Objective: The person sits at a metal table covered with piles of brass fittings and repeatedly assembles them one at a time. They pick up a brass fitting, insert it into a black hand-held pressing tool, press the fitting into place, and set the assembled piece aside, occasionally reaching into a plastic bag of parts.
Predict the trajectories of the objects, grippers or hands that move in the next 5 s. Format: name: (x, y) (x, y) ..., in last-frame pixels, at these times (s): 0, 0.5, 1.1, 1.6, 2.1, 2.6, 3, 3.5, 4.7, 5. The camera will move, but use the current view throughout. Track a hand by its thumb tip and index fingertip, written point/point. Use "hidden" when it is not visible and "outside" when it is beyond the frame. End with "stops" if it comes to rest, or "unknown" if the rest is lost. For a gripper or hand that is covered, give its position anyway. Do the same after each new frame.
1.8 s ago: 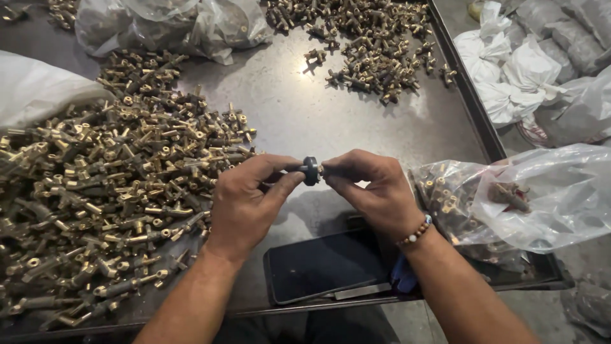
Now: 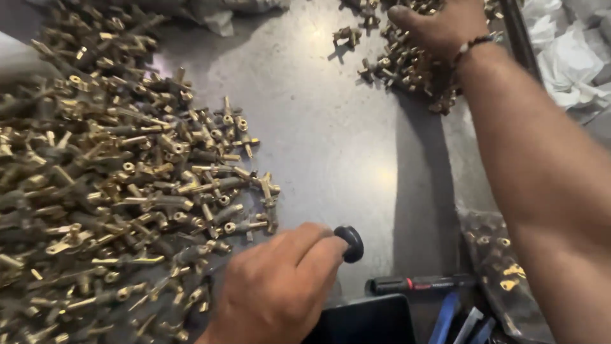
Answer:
black round-headed hand tool: (347, 244) (349, 264) (352, 277) (347, 251) (352, 262) (326, 250) (352, 287) (323, 255) (341, 278) (327, 252)
handful of brass fittings: (415, 57) (413, 106) (473, 278) stops
brass fitting: hidden (344, 104) (330, 117) (387, 208) (372, 226) (346, 243) (364, 237) hidden hidden hidden
left hand: (324, 262)/(338, 245) (335, 275)/(335, 271) (338, 282)/(331, 287) (334, 266)/(326, 246) (335, 275)/(332, 255) (310, 253)/(318, 239) (331, 297)/(329, 288) (311, 265)/(302, 254) (326, 291)/(325, 275) (311, 264)/(315, 252)
right hand: (394, 16)/outside (376, 86)/(383, 56) (331, 134)/(327, 110) (410, 216)/(405, 204) (397, 240)/(393, 227) (361, 273)/(365, 257) (379, 248)/(373, 244) (380, 149)/(369, 124) (366, 243)/(349, 231) (353, 256)/(345, 238)

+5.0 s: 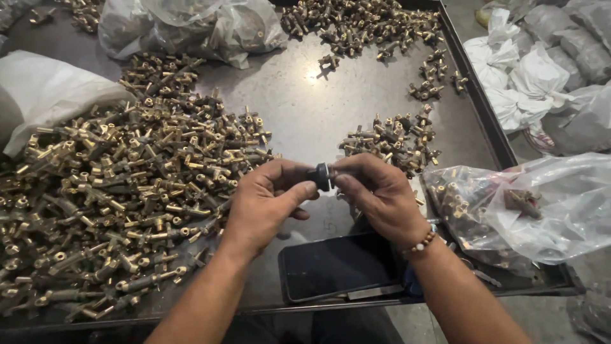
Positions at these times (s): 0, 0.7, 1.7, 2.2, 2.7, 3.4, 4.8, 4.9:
black round-headed hand tool: (322, 177) (333, 183) (342, 191) (321, 178) (324, 177) stops
brass fitting: (334, 175) (350, 182) (513, 203) hidden hidden hidden hidden hidden
brass fitting: hidden hidden hidden hidden (357, 167) (352, 172) (352, 168) (351, 144)
left hand: (311, 185)/(314, 178) (322, 191)/(322, 184) (330, 201)/(330, 189) (312, 188)/(306, 178) (317, 187)/(312, 176) stops
right hand: (340, 182)/(335, 173) (348, 181)/(346, 185) (519, 215)/(519, 199) (371, 187)/(379, 178) (363, 172)/(366, 160) (369, 168)/(358, 180) (368, 163)/(366, 181) (369, 144)/(364, 163)

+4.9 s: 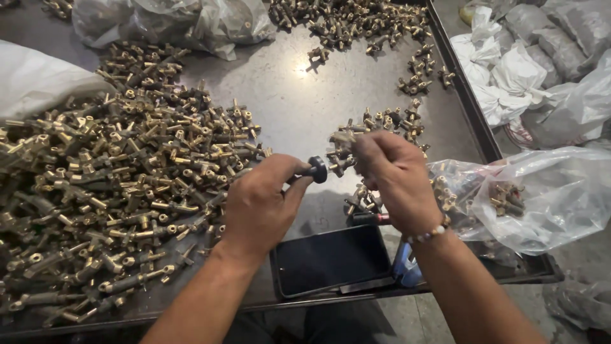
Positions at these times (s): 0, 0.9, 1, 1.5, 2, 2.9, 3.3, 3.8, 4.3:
black round-headed hand tool: (317, 169) (351, 234) (352, 235) (338, 221) (334, 220) (330, 222) (326, 185) (331, 188) (333, 191)
black smartphone: (331, 261) (331, 261) (331, 261) (292, 272) (285, 273) (280, 276) stops
flat metal file: (365, 285) (365, 285) (365, 285) (365, 285) (326, 293) hidden hidden hidden hidden
brass fitting: hidden (381, 163) (393, 186) (389, 213) (391, 216) (394, 220) (343, 183) (346, 180) (344, 186)
left hand: (309, 179)/(303, 170) (339, 236)/(340, 227) (339, 239)/(339, 230) (327, 224)/(325, 211) (323, 224)/(323, 212) (319, 224)/(319, 214) (315, 196)/(314, 183) (321, 197)/(321, 183) (323, 201)/(323, 187)
right hand: (362, 139)/(356, 158) (390, 159)/(390, 148) (407, 181)/(402, 172) (392, 215)/(381, 210) (339, 287)/(351, 267) (388, 203)/(389, 220) (354, 194)/(349, 182) (366, 174)/(355, 180) (356, 182)/(349, 190)

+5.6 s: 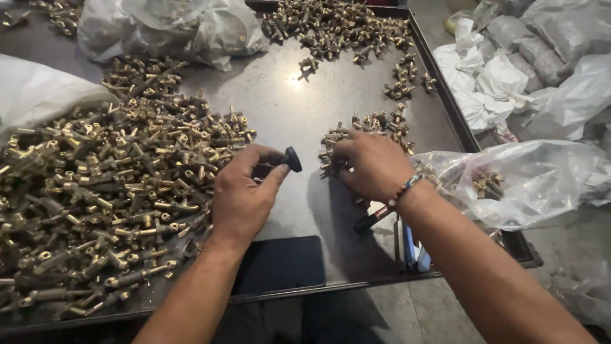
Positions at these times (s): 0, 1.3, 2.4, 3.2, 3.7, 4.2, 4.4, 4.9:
black round-headed hand tool: (292, 160) (313, 177) (302, 169) (305, 167) (307, 168) (303, 181) (324, 192) (310, 180)
brass fitting: (336, 164) (325, 177) hidden hidden hidden hidden hidden hidden
brass fitting: hidden hidden (340, 143) (324, 164) (324, 168) (315, 179) (337, 193) hidden
left hand: (285, 167)/(280, 159) (302, 186)/(301, 173) (296, 177)/(288, 169) (299, 174)/(294, 163) (299, 174)/(296, 163) (291, 180)/(296, 176) (316, 196)/(314, 185) (303, 187)/(297, 175)
right hand: (343, 171)/(338, 159) (330, 177)/(322, 176) (341, 148)/(341, 134) (332, 177)/(331, 166) (336, 176)/(331, 165) (326, 184)/(324, 174) (340, 176)/(335, 185) (315, 97)/(311, 79)

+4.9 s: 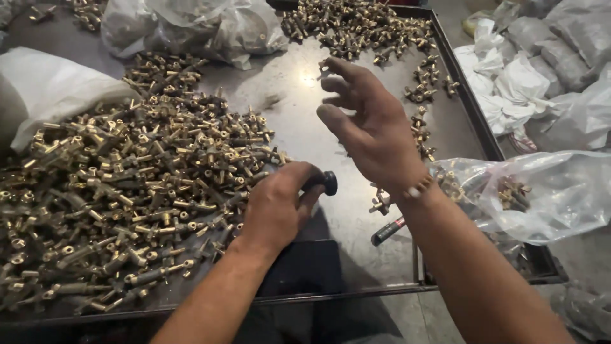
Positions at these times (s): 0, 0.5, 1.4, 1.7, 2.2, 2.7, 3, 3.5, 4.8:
black round-headed hand tool: (328, 183) (327, 184) (323, 165) (326, 172) (326, 175) (320, 173) (316, 171) (327, 179) (317, 175)
brass fitting: hidden (369, 146) (344, 166) (340, 172) (334, 177) (333, 172) (332, 172) (337, 178) hidden
left hand: (321, 189)/(316, 177) (321, 191)/(313, 180) (317, 174)/(311, 162) (318, 178)/(315, 166) (316, 182)/(318, 170) (312, 178)/(311, 163) (310, 176)/(310, 162) (318, 184)/(317, 170) (309, 181)/(305, 170)
right hand: (340, 100)/(335, 81) (363, 154)/(373, 139) (356, 168)/(351, 162) (354, 175)/(349, 165) (338, 188)/(337, 177) (344, 176)/(340, 172) (344, 178)/(337, 170) (341, 184)/(339, 174) (344, 133)/(349, 116)

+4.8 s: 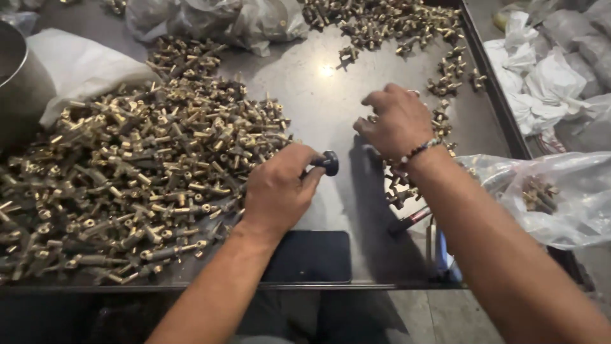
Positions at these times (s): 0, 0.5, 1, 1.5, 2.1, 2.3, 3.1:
black round-headed hand tool: (329, 163) (334, 154) (344, 164) (341, 159) (334, 160) (340, 163) (333, 190)
brass fitting: (370, 119) (356, 145) (354, 164) (351, 159) (343, 163) (349, 166) (332, 128)
left hand: (322, 169)/(318, 158) (327, 161)/(324, 151) (331, 171)/(334, 157) (332, 167)/(332, 154) (322, 167)/(324, 155) (328, 171)/(331, 156) (328, 191)/(334, 184)
right hand: (360, 124)/(366, 106) (369, 137)/(363, 139) (360, 152)/(354, 165) (361, 149)/(354, 165) (348, 162)/(345, 173) (357, 153)/(354, 177) (342, 126)/(340, 134)

